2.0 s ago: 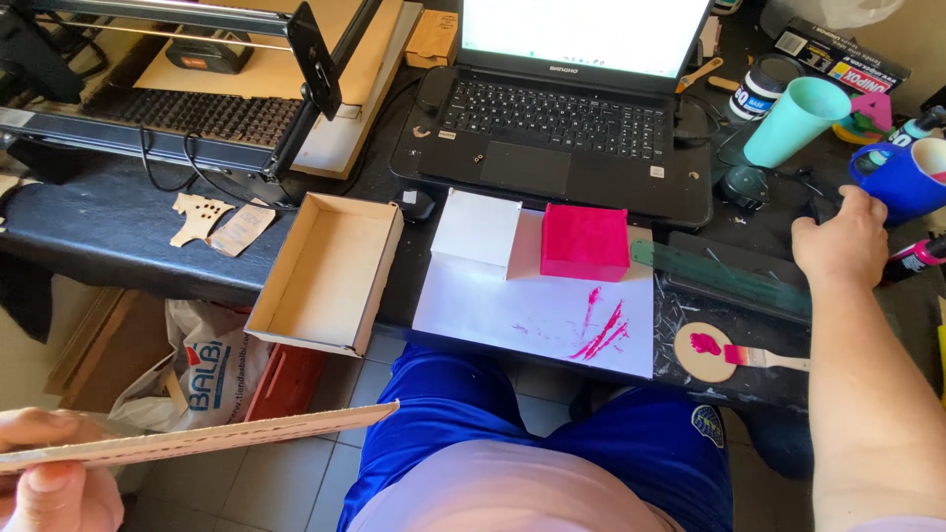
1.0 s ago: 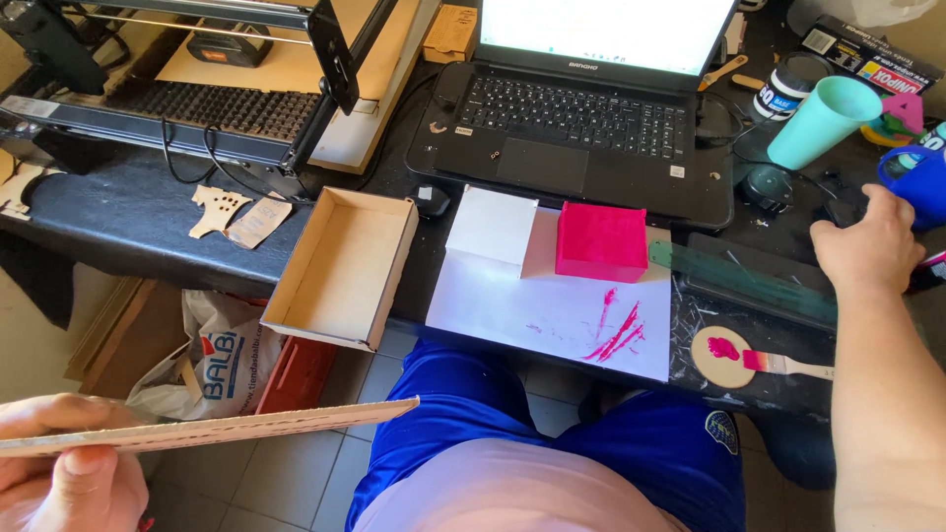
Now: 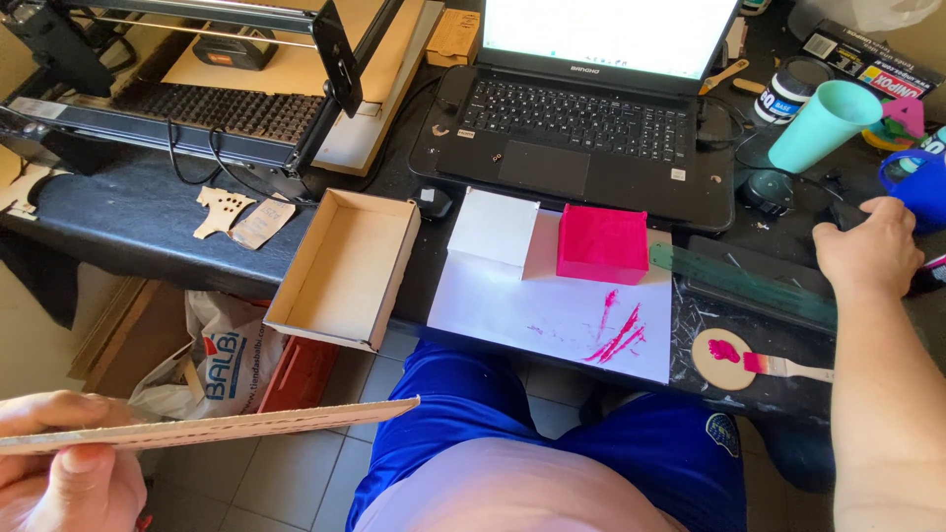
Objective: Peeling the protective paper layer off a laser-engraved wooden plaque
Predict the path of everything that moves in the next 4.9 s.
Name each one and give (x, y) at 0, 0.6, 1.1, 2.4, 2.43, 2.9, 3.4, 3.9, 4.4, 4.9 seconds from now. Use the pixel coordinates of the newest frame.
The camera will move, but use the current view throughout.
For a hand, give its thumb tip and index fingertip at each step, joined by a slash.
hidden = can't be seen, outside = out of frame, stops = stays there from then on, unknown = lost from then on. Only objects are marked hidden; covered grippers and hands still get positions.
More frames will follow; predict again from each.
right hand: (830, 228)/(866, 209) (826, 228)/(865, 207) (836, 227)/(854, 207) (828, 230)/(845, 207) (828, 229)/(845, 207) (831, 229)/(844, 206) (836, 224)/(851, 206) stops

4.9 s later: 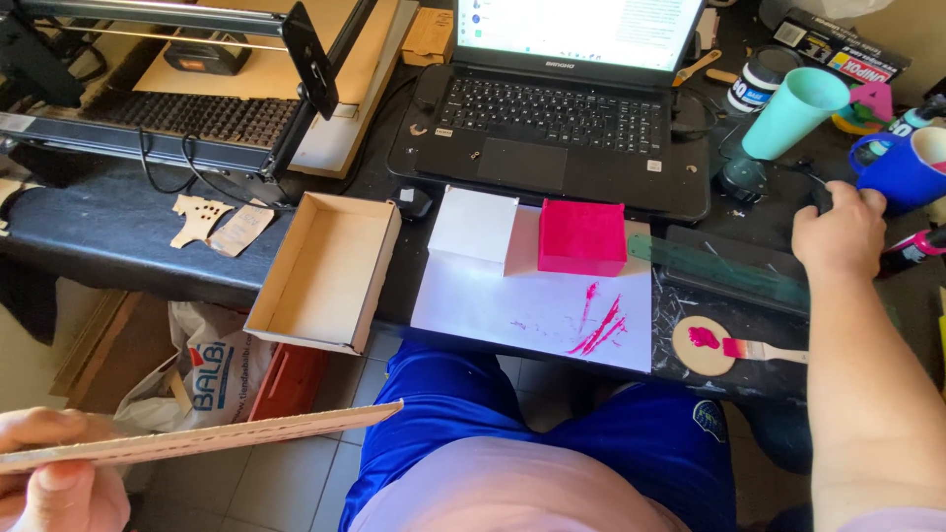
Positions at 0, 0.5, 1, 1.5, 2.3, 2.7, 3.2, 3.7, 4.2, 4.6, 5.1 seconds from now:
engraved wooden plaque: (194, 439) (193, 440) (199, 441) (200, 439) (213, 431) stops
left hand: (59, 464)/(72, 422) (67, 452)/(74, 426) (54, 457)/(88, 427) (57, 456)/(79, 423) (119, 433)/(106, 417) (119, 437)/(116, 412) (111, 450)/(114, 416) (114, 447)/(110, 412) (115, 448)/(108, 416) (120, 448)/(122, 413) (113, 454)/(109, 415)

